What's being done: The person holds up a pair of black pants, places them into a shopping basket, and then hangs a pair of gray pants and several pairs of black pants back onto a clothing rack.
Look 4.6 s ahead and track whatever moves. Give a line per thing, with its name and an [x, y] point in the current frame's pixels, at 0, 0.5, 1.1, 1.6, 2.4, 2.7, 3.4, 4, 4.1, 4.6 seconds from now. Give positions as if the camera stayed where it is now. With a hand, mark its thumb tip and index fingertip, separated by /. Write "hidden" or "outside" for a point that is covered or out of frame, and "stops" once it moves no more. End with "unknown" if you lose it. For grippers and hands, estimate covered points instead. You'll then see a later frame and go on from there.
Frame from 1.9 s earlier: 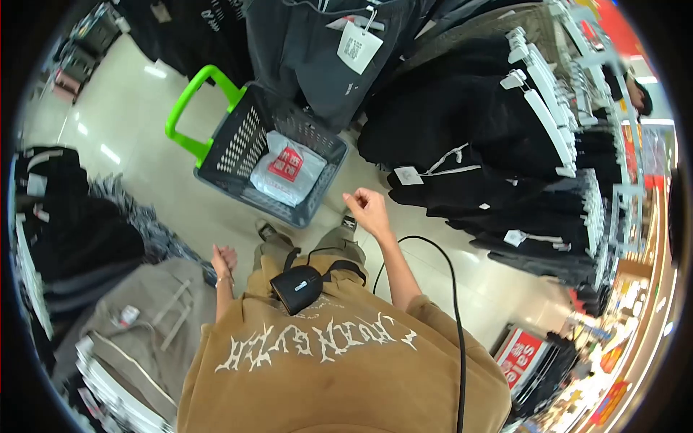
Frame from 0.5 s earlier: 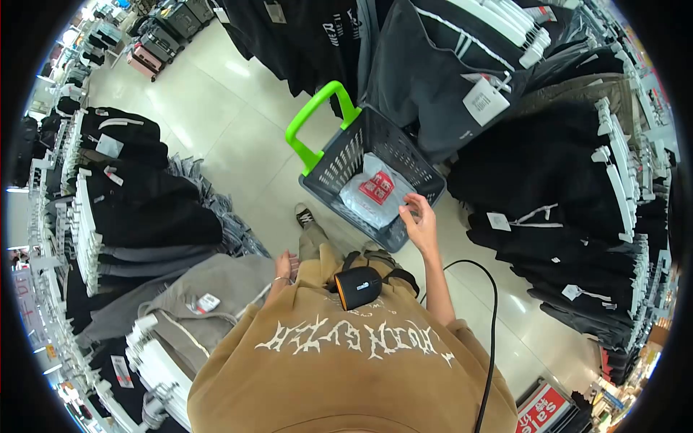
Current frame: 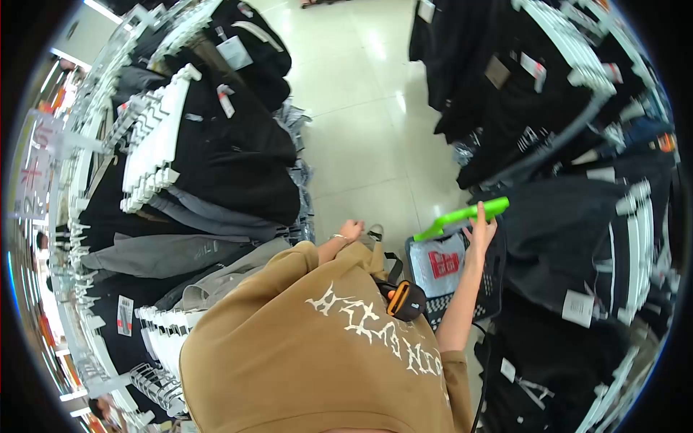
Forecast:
gray shopping basket with green handle: [453, 265] [455, 255] [453, 257] [446, 238] [460, 247] [467, 250] [464, 240] [464, 242] [465, 244] [462, 249]
black pants on white hanger: [514, 103] [514, 103] [514, 103] [514, 103] [514, 103] [514, 103] [520, 91] [511, 79] [515, 81] [521, 87]
left hand: [362, 220]/[362, 230] [354, 208]/[356, 220] [345, 212]/[343, 220] [345, 151]/[343, 159] [398, 100]/[394, 104] [463, 36]/[463, 34] [531, 63]/[537, 61] [527, 82]/[529, 82] [530, 89]/[529, 91] [534, 92]/[538, 95]
right hand: [479, 203]/[485, 211] [481, 188]/[481, 194] [490, 183]/[486, 191] [495, 179]/[487, 184] [494, 182]/[486, 187] [497, 181]/[485, 189] [483, 171]/[474, 183] [483, 164]/[477, 180] stops

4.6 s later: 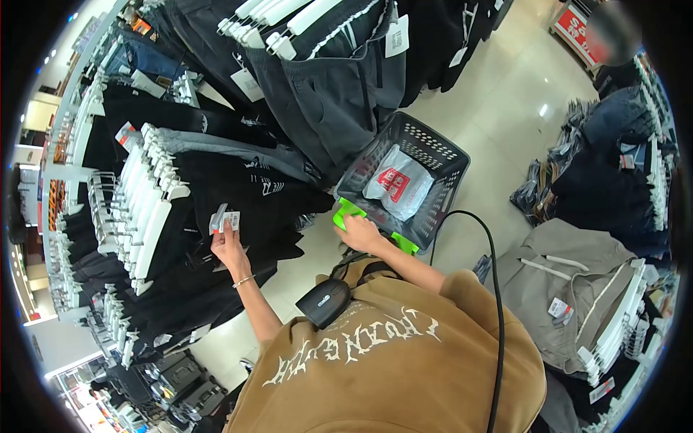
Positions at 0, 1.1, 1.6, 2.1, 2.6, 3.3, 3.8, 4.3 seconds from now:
left hand: [225, 222]/[222, 213] [264, 205]/[260, 206] [303, 215]/[298, 210] [322, 203]/[317, 199] [362, 73]/[358, 63] [354, 46]/[351, 36] [344, 47]/[337, 36] [365, 68]/[362, 57]
right hand: [336, 229]/[349, 224] [405, 90]/[419, 81] [388, 46]/[418, 19] [400, 49]/[409, 43] [381, 58]/[395, 35] [361, 50]/[365, 42] [382, 65]/[396, 50] [369, 74]/[382, 44]

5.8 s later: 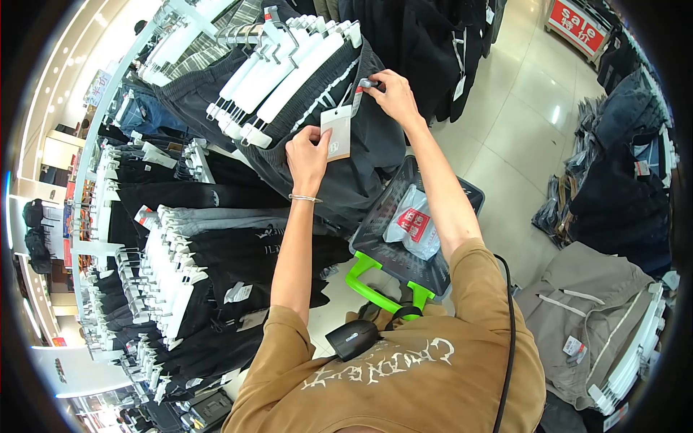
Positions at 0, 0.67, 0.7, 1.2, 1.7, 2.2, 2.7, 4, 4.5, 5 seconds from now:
dark gray pants on white hanger: [338, 157] [335, 159] [334, 159] [338, 159] [329, 148] [289, 193] [257, 239] stops
black pants on white hanger: [238, 287] [238, 287] [238, 287] [238, 287] [238, 287] [238, 287] [238, 287] [235, 305] [225, 316] [218, 324]
right hand: [368, 88]/[370, 78] [355, 96]/[364, 81] [355, 97]/[364, 80] [360, 98]/[368, 76] [383, 126]/[395, 100] [362, 188]/[371, 151] [261, 299]/[251, 296] [224, 297]/[233, 291] [225, 301]/[225, 289] [217, 293]/[216, 288]

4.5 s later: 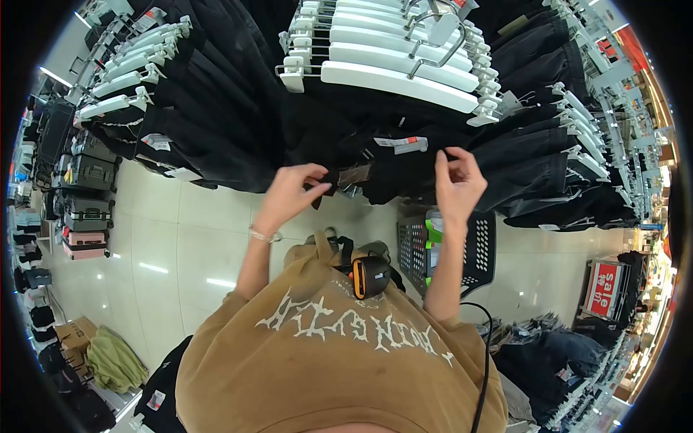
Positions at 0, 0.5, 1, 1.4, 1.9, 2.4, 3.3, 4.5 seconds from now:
black pants on white hanger: [374, 146] [375, 147] [384, 148] [382, 143] [377, 141] [388, 143] [377, 153] [346, 152]
left hand: [330, 184]/[325, 167] [318, 119]/[318, 97] [301, 106]/[281, 103] [286, 102]/[270, 98] [293, 106]/[274, 100] [297, 99]/[269, 79] [292, 115]/[283, 106] [279, 110]/[275, 105]
right hand: [440, 154]/[448, 147] [457, 145]/[456, 139] [483, 147]/[481, 148] [488, 142]/[492, 142] [489, 139]/[490, 145] [489, 137]/[491, 142] [478, 142]/[483, 125] [256, 66]/[281, 74]

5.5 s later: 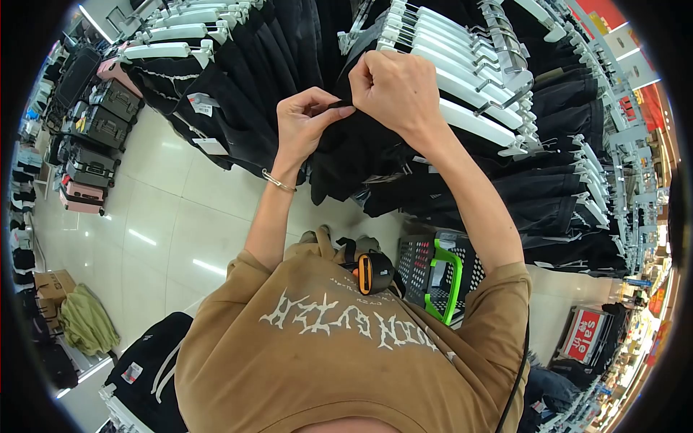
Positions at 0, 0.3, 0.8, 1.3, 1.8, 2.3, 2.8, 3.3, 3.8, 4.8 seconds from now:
black pants on white hanger: [388, 157] [397, 159] [406, 157] [416, 154] [415, 155] [412, 154] [414, 153] [418, 155] [426, 156] [427, 165]
left hand: [345, 111]/[340, 103] [349, 111]/[340, 105] [361, 111]/[354, 95] [368, 107]/[362, 86] [370, 106]/[363, 83] [364, 103]/[359, 84] [370, 108]/[361, 86] [367, 127]/[358, 102] [343, 115]/[335, 88] [363, 112]/[357, 106]
right hand: [360, 66]/[373, 80] [358, 69]/[373, 79] [352, 72]/[379, 75] [488, 131]/[486, 119] [437, 164]/[443, 165] [438, 169]/[444, 169] [441, 172]/[452, 172] [447, 184]/[461, 184] [487, 195]/[497, 185] [510, 180]/[509, 180]

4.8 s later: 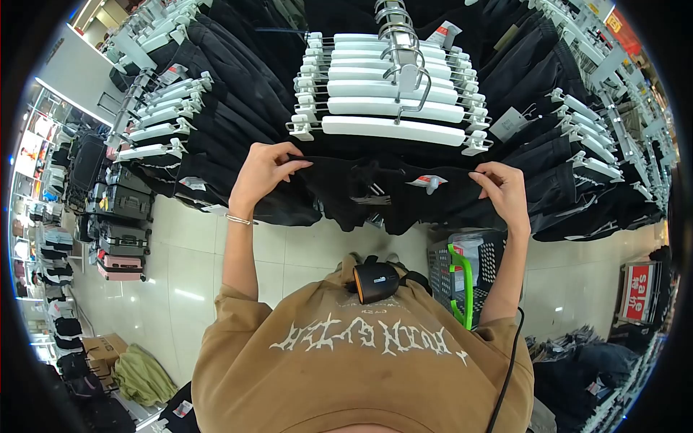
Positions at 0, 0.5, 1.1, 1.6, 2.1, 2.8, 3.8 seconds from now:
black pants on white hanger: [384, 187] [387, 181] [390, 177] [389, 181] [393, 171] [400, 177] [394, 191]
black pants on white hanger: [390, 118] [390, 118] [390, 118] [390, 118] [390, 118] [384, 141] [385, 151]
left hand: [304, 163]/[299, 158] [300, 158]/[293, 154] [294, 154]/[288, 143] [296, 160]/[291, 152] [302, 155]/[295, 142] [299, 164]/[294, 148] [297, 168]/[292, 154]
right hand: [475, 174]/[477, 173] [477, 170]/[482, 168] [479, 166]/[482, 159] [480, 172]/[485, 164] [480, 164]/[488, 159] [487, 174]/[496, 168] [498, 191]/[504, 191]

